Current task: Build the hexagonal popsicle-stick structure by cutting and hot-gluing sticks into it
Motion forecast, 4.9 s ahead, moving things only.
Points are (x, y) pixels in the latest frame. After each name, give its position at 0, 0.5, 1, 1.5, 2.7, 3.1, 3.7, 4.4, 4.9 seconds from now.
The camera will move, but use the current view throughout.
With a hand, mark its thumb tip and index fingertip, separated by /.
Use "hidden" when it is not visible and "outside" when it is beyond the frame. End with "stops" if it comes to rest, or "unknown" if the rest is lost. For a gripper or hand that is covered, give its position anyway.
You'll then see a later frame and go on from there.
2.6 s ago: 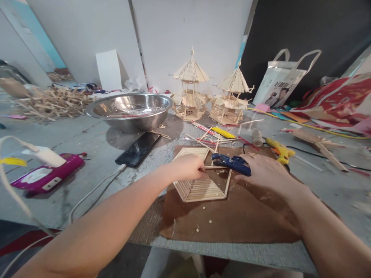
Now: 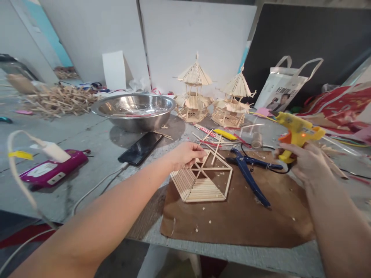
yellow hot glue gun: (299, 131) (252, 158) (240, 167) (241, 168) (250, 159) (248, 157) (246, 157) (249, 153) (248, 153)
short wooden stick piece: (203, 155) (202, 149) (204, 152) (205, 152) (207, 149) (209, 151) (208, 152) (204, 154) (204, 172)
left hand: (208, 155)/(205, 157) (206, 145)/(202, 151) (207, 146)/(204, 151) (206, 146)/(203, 151) (210, 152)/(207, 153) (209, 154)/(208, 156) (210, 154)/(207, 156) (206, 156)/(205, 158) (205, 171)/(203, 172)
right hand: (279, 143)/(283, 145) (239, 165)/(239, 160) (233, 172)/(233, 167) (237, 171)/(234, 167) (239, 166)/(241, 162) (237, 167)/(239, 160) (236, 170)/(238, 161) (241, 163)/(240, 159) (242, 161)/(242, 161)

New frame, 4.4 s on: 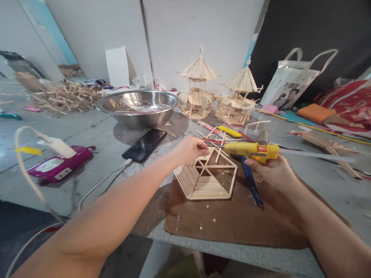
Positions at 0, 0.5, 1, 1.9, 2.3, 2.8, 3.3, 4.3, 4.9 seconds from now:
yellow hot glue gun: (255, 151) (255, 151) (238, 163) (235, 164) (236, 164) (246, 160) stops
short wooden stick piece: (208, 151) (208, 169) (206, 165) (207, 169) (208, 169) (206, 172) stops
left hand: (210, 154)/(208, 155) (208, 168)/(207, 169) (206, 164)/(203, 165) (208, 167)/(204, 167) (208, 168)/(205, 168) (209, 172)/(206, 171) (212, 175)/(208, 174) (208, 174)/(207, 175) (207, 174)/(207, 175)
right hand: (246, 161)/(245, 157) (247, 159)/(247, 159) (237, 167)/(244, 183) (233, 169)/(243, 183) (234, 169)/(243, 182) (244, 163)/(253, 179) (246, 162)/(254, 178) stops

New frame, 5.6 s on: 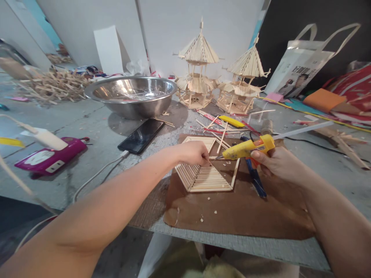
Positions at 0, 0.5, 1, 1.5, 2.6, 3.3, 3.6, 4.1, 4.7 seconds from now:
yellow hot glue gun: (251, 148) (250, 148) (251, 148) (304, 127) (287, 136) (293, 142) stops
hexagonal stick structure: (206, 161) (206, 161) (206, 161) (206, 161) (203, 159) (203, 164) (206, 170) (199, 172) (199, 174)
left hand: (208, 166)/(207, 166) (208, 167)/(208, 166) (207, 167)/(208, 166) (208, 147)/(202, 151) (185, 138)/(182, 138) (187, 141)/(185, 142) (191, 139)/(191, 138) (189, 137)/(185, 142) (208, 125)/(207, 134)
right hand: (249, 152)/(257, 169) (249, 153)/(257, 169) (249, 153)/(258, 169) (287, 129)/(292, 135) (284, 135)/(281, 132) (237, 159)/(233, 160) (235, 168)/(230, 168) (239, 183)/(225, 181) (231, 165)/(226, 154)

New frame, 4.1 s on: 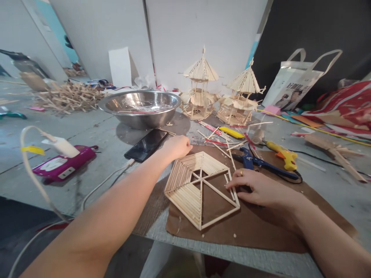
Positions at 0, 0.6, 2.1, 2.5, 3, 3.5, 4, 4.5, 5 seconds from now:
hexagonal stick structure: (201, 181) (202, 182) (202, 182) (202, 182) (202, 182) (202, 182) (202, 182) (204, 175) (208, 167)
left hand: (192, 147)/(188, 151) (210, 138)/(209, 145) (154, 112)/(178, 117) (204, 127)/(197, 118) (229, 162)/(224, 139) (231, 165)/(228, 145) (198, 129)/(196, 131) (197, 138)/(196, 139) (194, 146)/(191, 141)
right hand: (240, 193)/(226, 190) (232, 175)/(227, 163) (332, 146)/(334, 163) (298, 144)/(290, 146) (232, 163)/(228, 162) (233, 165)/(230, 167) (221, 195)/(224, 190) (222, 183)/(228, 189) (222, 177)/(227, 182)

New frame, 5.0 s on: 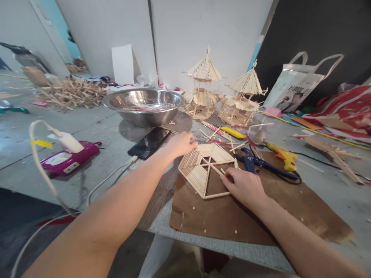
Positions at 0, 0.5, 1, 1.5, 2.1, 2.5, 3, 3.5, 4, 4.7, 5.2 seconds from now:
left hand: (197, 144)/(193, 140) (209, 157)/(203, 139) (200, 164)/(200, 150) (211, 180)/(209, 162) (224, 204)/(224, 177) (248, 254)/(249, 203) (221, 177)/(216, 189) (205, 155)/(207, 150) (206, 157)/(206, 155) (206, 157)/(206, 156) (205, 156)/(204, 158)
right hand: (224, 176)/(228, 181) (222, 177)/(218, 172) (214, 189)/(206, 177) (211, 194)/(218, 158) (225, 203)/(224, 157) (241, 180)/(220, 158) (218, 188)/(211, 179) (213, 195)/(213, 199) (205, 198)/(208, 198) (204, 204)/(195, 189) (209, 200)/(209, 202)

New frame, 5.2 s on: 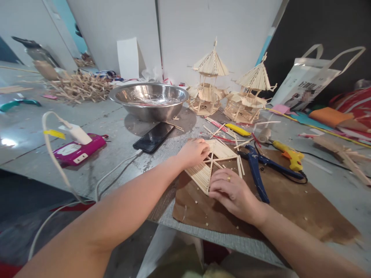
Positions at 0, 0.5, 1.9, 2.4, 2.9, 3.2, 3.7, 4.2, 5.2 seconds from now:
thin wooden stick: hidden (226, 170) (231, 165) (213, 176) (240, 165) (238, 159) (238, 158) (238, 155) (238, 155)
right hand: (212, 194)/(211, 196) (250, 154)/(249, 149) (229, 163)/(229, 167) (222, 177)/(221, 180) (241, 158)/(241, 160) (237, 162)/(243, 168) (243, 164)/(244, 169) (248, 159)/(247, 162) (237, 162)/(239, 168)

